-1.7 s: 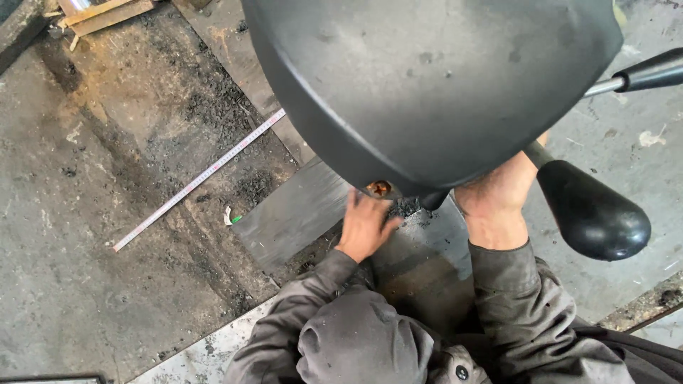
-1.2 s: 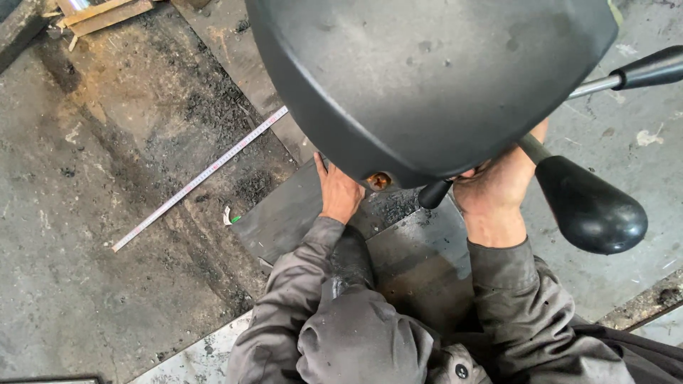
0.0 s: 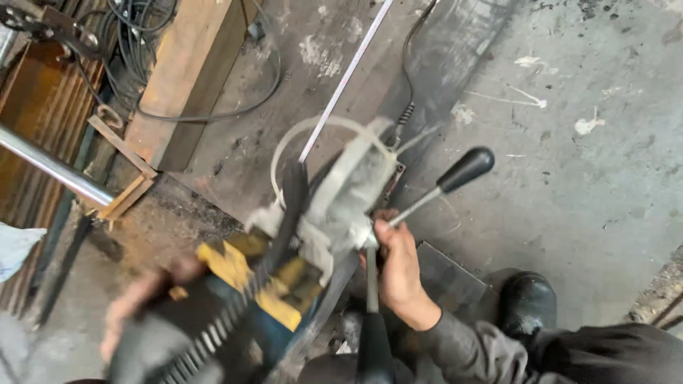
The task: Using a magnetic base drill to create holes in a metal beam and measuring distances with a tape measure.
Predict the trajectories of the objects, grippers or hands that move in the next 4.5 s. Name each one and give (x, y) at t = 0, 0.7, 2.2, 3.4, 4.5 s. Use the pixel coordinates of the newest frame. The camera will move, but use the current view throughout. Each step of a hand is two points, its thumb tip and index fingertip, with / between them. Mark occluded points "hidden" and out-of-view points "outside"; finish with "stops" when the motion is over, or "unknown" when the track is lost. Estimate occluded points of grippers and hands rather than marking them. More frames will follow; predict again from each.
magnetic base drill: (288, 251) (313, 256) (138, 211) (128, 179) (141, 165)
right hand: (384, 224)/(371, 221) (392, 235)/(380, 242) (183, 228)/(199, 236) (167, 183)/(176, 196) (137, 180)/(164, 155)

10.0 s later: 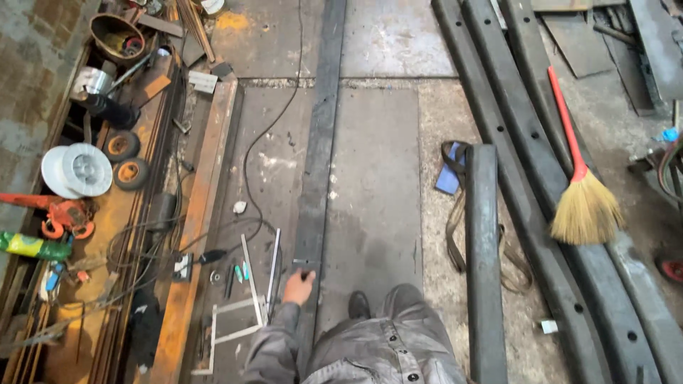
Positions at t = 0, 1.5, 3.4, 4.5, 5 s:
long dark beam with a chalk line and drilled hole: (312, 213) (312, 213) (312, 213) (315, 261) (312, 252)
left hand: (315, 272)/(310, 271) (366, 154)/(365, 164) (422, 246)/(420, 253) (307, 277)/(296, 287) (307, 276)/(297, 284)
right hand: (457, 362)/(459, 360) (437, 58)/(437, 63) (306, 214)/(301, 208) (318, 231)/(302, 223) (315, 221)/(301, 212)

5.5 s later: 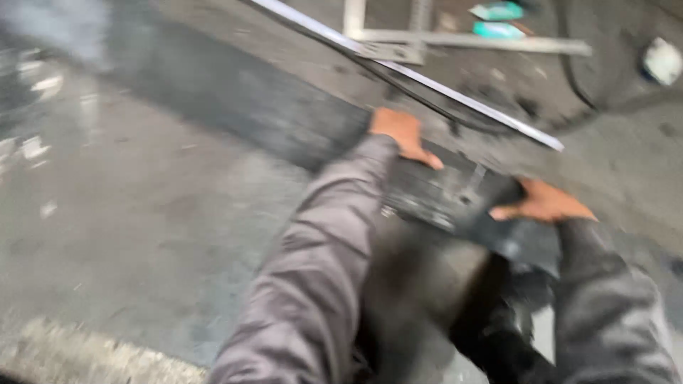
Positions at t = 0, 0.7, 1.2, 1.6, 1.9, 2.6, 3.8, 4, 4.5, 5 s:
long dark beam with a chalk line and drilled hole: (454, 194) (453, 197) (453, 196) (454, 196) (456, 197) (455, 201) (463, 223) (464, 233) (450, 250) (454, 250)
left hand: (437, 169)/(403, 139) (473, 149)/(425, 153) (471, 148)/(431, 145) (471, 148)/(431, 146) (473, 149)/(434, 148) (472, 149)/(433, 152) (475, 210)/(457, 182) (473, 210)/(447, 188) (450, 234)/(429, 202) (423, 279)/(435, 209)
right hand: (493, 215)/(505, 163) (492, 194)/(510, 191) (495, 195)/(514, 187) (496, 196)/(520, 177) (495, 194)/(518, 175) (527, 161)/(535, 178) (537, 215)/(538, 218) (538, 226)/(543, 233) (518, 244)/(528, 245) (487, 292)/(505, 238)

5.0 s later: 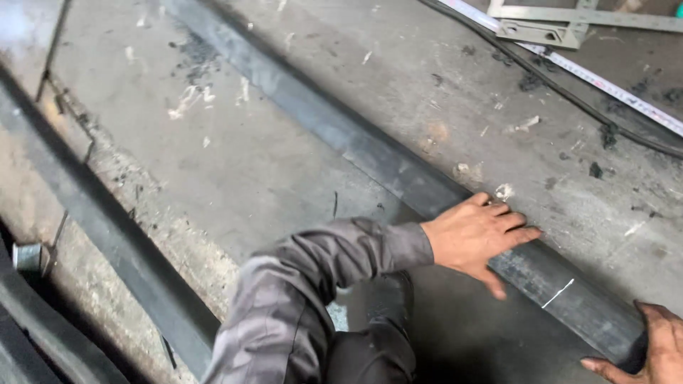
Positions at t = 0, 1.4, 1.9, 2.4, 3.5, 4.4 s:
long dark beam with a chalk line and drilled hole: (555, 290) (467, 295) (478, 297) (280, 84) stops
left hand: (496, 300)/(537, 229) (424, 313)/(433, 260) (442, 268)/(444, 229) (441, 263)/(444, 228) (492, 118)/(492, 82) (550, 49)/(534, 16)
right hand: (589, 357)/(641, 302) outside/(534, 360) outside/(524, 362) (526, 379)/(547, 356) (559, 353)/(586, 330) outside

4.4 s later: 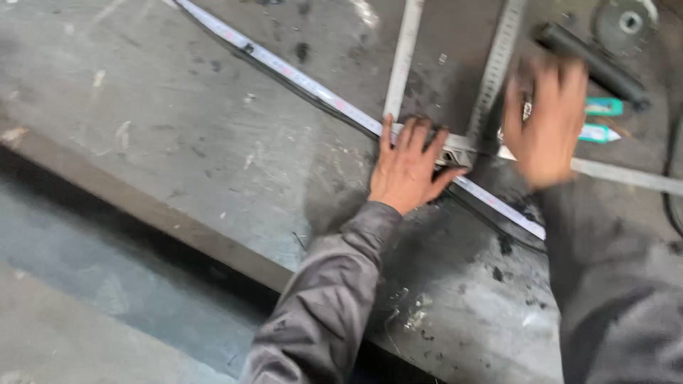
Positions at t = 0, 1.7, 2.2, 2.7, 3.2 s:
left hand: (462, 172)/(443, 129) (453, 183)/(429, 132) (458, 184)/(426, 134) (455, 172)/(424, 132) (453, 164)/(426, 129)

